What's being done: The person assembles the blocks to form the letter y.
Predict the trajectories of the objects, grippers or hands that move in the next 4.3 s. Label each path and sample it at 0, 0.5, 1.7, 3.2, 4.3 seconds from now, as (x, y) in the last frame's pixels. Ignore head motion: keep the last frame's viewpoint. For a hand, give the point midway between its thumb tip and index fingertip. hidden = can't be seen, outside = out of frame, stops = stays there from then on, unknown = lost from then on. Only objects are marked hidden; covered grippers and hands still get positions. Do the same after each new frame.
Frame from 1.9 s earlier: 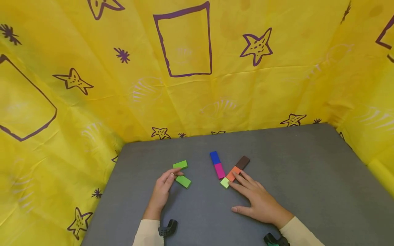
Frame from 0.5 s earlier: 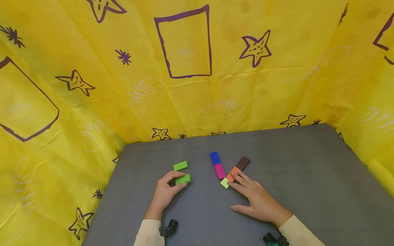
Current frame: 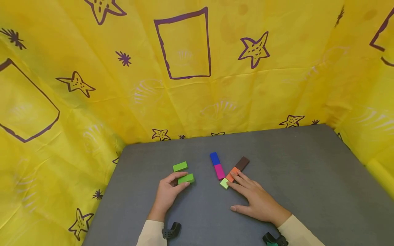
green rectangular block: (186, 179) (191, 180) (211, 191) (217, 193) (217, 193)
left hand: (186, 180) (191, 181) (212, 192) stops

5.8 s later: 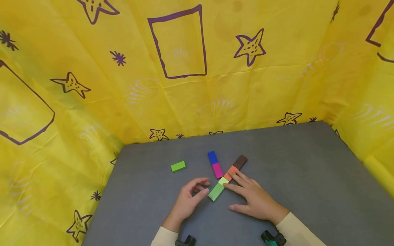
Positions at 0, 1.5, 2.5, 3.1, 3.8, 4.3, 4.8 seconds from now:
left hand: (206, 186) (157, 155) (171, 161) (175, 165) stops

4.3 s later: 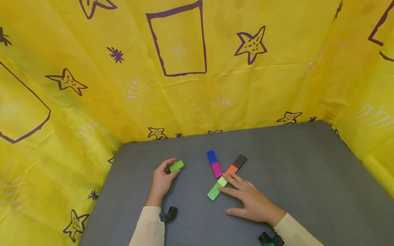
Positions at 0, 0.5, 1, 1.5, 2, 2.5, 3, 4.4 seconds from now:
green rectangular block: (177, 166) (176, 165) (176, 165) (177, 168) (182, 177) (189, 187) (196, 199) (202, 206)
left hand: (175, 165) (174, 165) (173, 165) (177, 168) (182, 178) (189, 189) (197, 200) (198, 208)

